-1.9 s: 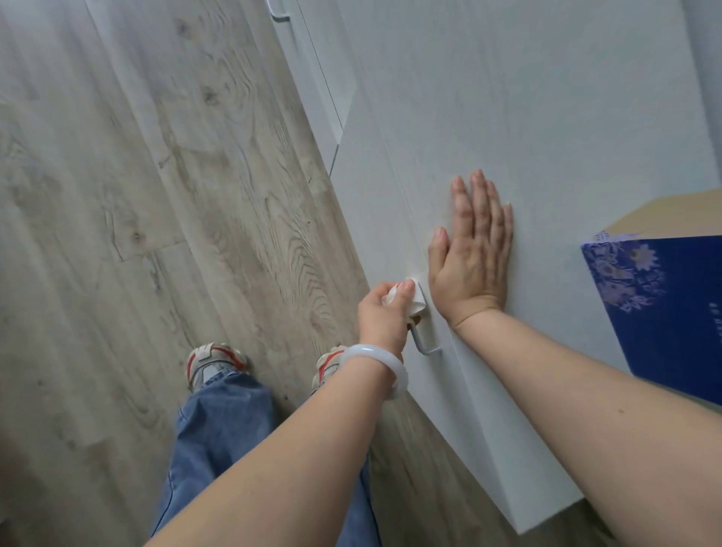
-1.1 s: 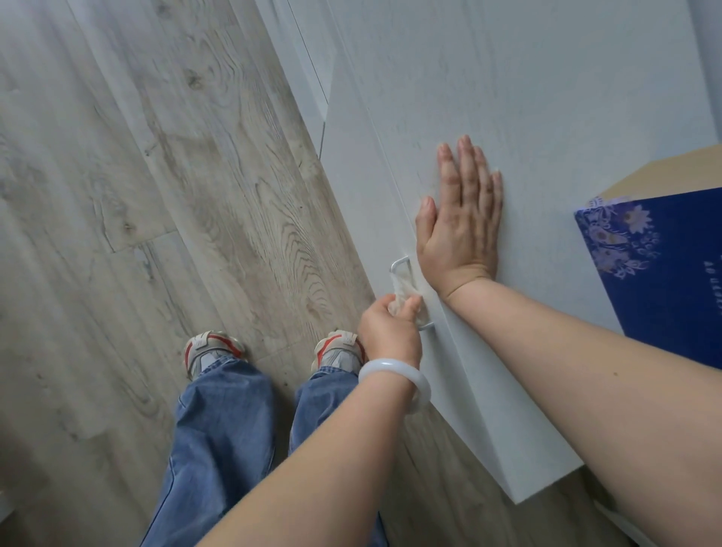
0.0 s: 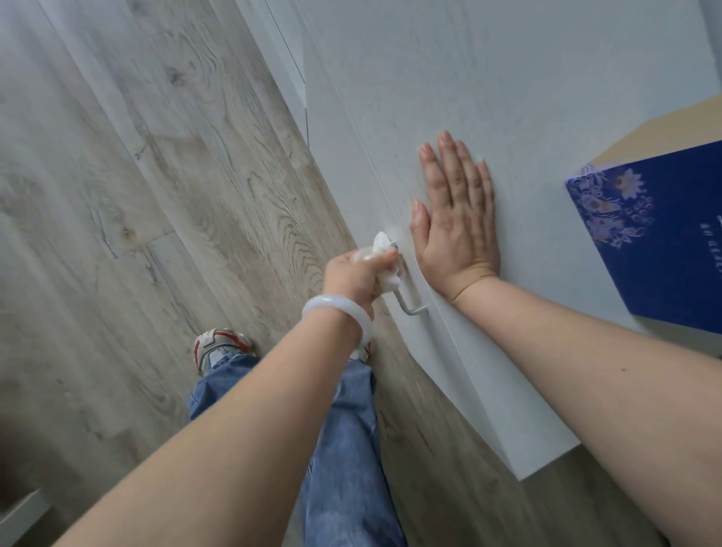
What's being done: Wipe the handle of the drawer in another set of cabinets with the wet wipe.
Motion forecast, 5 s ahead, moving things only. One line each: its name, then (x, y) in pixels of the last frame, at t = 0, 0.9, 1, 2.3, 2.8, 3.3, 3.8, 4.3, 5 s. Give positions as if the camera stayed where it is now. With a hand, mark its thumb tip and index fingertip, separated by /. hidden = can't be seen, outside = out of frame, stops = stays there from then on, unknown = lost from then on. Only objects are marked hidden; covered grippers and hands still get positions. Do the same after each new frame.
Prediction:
white wet wipe: (384, 257) (395, 286) (385, 268) (398, 303) (384, 276) (373, 253) (384, 248) (381, 252) (396, 282)
left hand: (401, 260)/(392, 262) (401, 267)/(386, 273) (396, 257)/(380, 267) (412, 313)/(412, 304) (403, 281)/(395, 278) (392, 251)/(380, 253) (400, 258)/(391, 252) (395, 254)/(386, 252) (403, 288)/(401, 291)

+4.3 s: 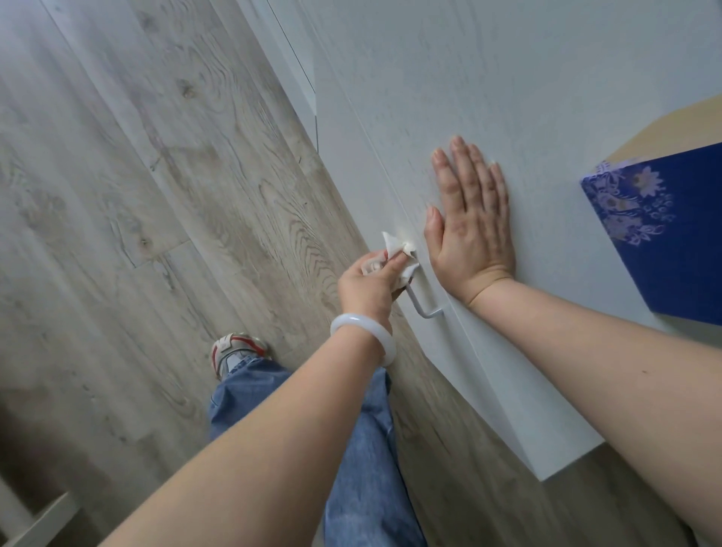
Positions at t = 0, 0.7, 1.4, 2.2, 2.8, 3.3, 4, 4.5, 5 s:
white wet wipe: (396, 257) (411, 286) (422, 304) (404, 269) (399, 264) (386, 258) (418, 301) stops
left hand: (410, 258)/(401, 257) (418, 292)/(416, 295) (438, 308)/(428, 307) (408, 264)/(395, 263) (413, 255)/(391, 249) (389, 242)/(371, 242) (422, 288)/(416, 292) (429, 290)/(417, 293) (438, 307)/(423, 294)

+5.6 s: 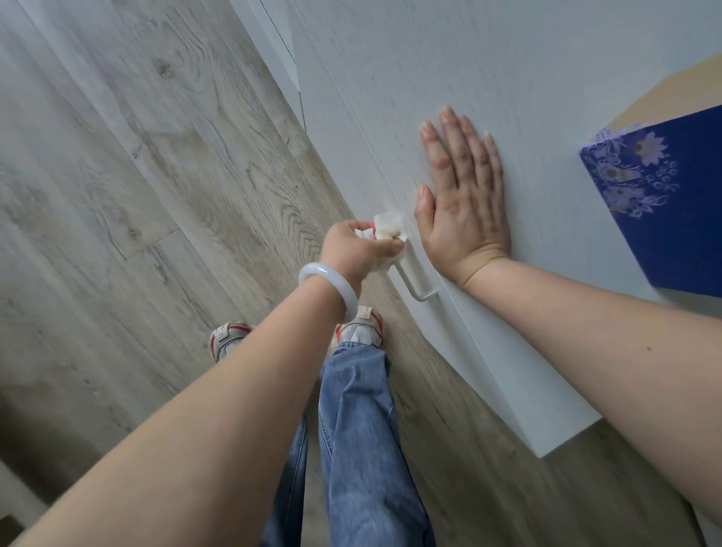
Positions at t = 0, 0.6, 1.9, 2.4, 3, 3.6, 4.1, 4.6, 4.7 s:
white wet wipe: (386, 235) (391, 245) (418, 292) (426, 315) (355, 235) (227, 74) outside outside outside
left hand: (400, 243)/(379, 231) (412, 259)/(393, 256) (408, 272)/(411, 276) (439, 325)/(436, 309) (364, 238)/(367, 229) (226, 77)/(233, 66) outside outside outside
right hand: (428, 184)/(438, 122) (427, 185)/(437, 122) (427, 185)/(439, 122) (425, 185)/(437, 123) (424, 188)/(434, 130) (317, 28)/(339, 5) outside outside outside

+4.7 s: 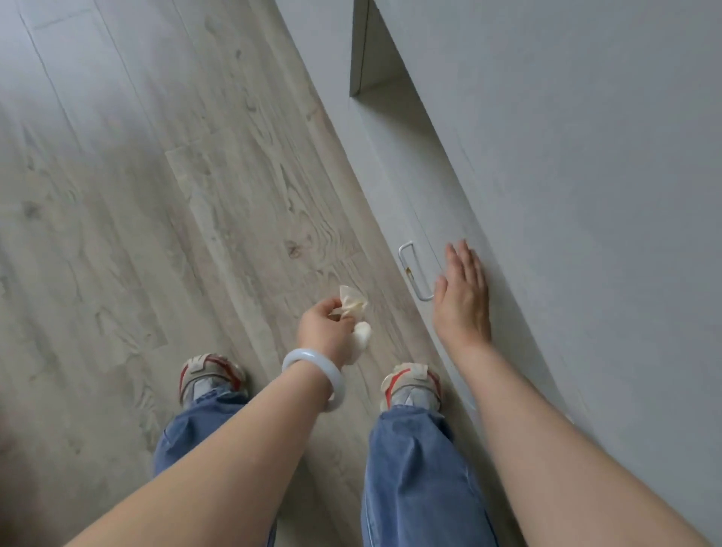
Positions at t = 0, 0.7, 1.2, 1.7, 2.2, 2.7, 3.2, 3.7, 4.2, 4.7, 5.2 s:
white wet wipe: (354, 319) (397, 247) (400, 263) (404, 256) (411, 271) (420, 292) (417, 283) (402, 253) (407, 272) (417, 295) (413, 293)
left hand: (353, 321)/(357, 305) (398, 230)/(399, 239) (411, 240)/(406, 251) (406, 252)/(407, 255) (409, 264)/(401, 269) (417, 286)/(403, 286) (419, 275)/(406, 272) (412, 255)/(400, 254) (419, 277)/(417, 279) (433, 301)/(430, 298) (424, 299)/(423, 294)
right hand: (445, 273)/(454, 242) (456, 252)/(467, 241) (468, 264)/(478, 254) (468, 261)/(484, 250) (470, 266)/(475, 271) (464, 268)/(472, 269) (463, 271)/(469, 275) (458, 290)/(465, 283) (461, 278)/(464, 287) (471, 267)/(477, 270) (465, 269)/(476, 261)

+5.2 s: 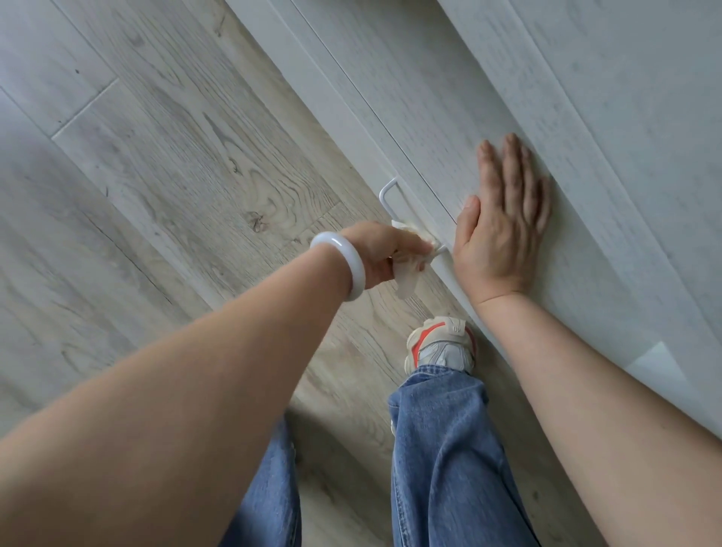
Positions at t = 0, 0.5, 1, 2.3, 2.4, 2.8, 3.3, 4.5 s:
white wet wipe: (413, 250) (393, 234) (371, 196) (391, 203) (389, 206) (391, 209) (399, 224) (388, 214)
left hand: (430, 255)/(427, 248) (409, 227)/(401, 228) (385, 210)/(371, 192) (400, 194)/(384, 197) (395, 194)/(393, 194) (396, 210)/(386, 217) (412, 225)/(387, 218) (375, 203)/(395, 209)
right hand: (480, 200)/(494, 184) (477, 220)/(485, 211) (480, 224)/(487, 219) (485, 205)/(492, 203) (485, 201)/(497, 191) (486, 204)/(494, 201) (485, 196)/(502, 177) (476, 215)/(482, 209)

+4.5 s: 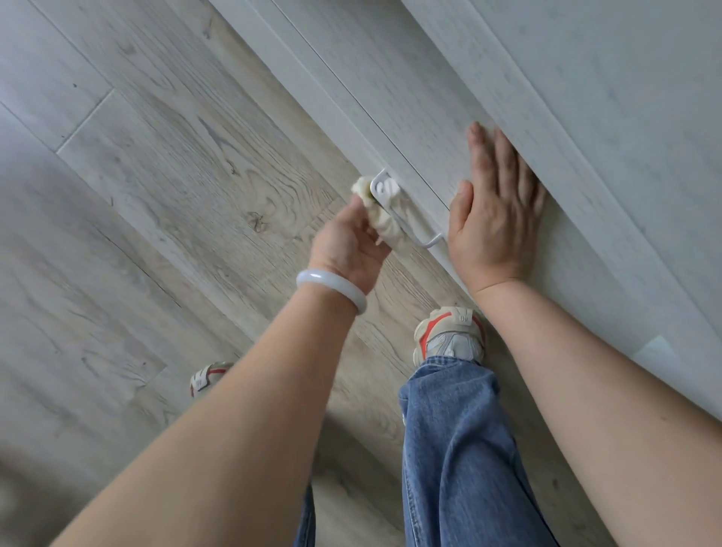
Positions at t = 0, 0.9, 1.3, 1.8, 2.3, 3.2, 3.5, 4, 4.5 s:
white wet wipe: (381, 205) (412, 232) (413, 233) (384, 204) (377, 192) (392, 201) (390, 200) (384, 231) (154, 225)
left hand: (367, 195)/(388, 200) (414, 238)/(406, 232) (422, 238)/(411, 234) (391, 210)/(379, 202) (365, 181)/(372, 185) (395, 209)/(380, 219) (393, 202)/(375, 208) (382, 240)/(366, 238) (139, 235)/(136, 210)
right hand: (470, 201)/(477, 194) (480, 192)/(488, 187) (474, 187)/(488, 169) (480, 187)/(486, 188) (477, 180)/(486, 175) (478, 178)/(486, 166) (475, 182)/(483, 168) (467, 181)/(486, 129) (247, 227)/(269, 193)

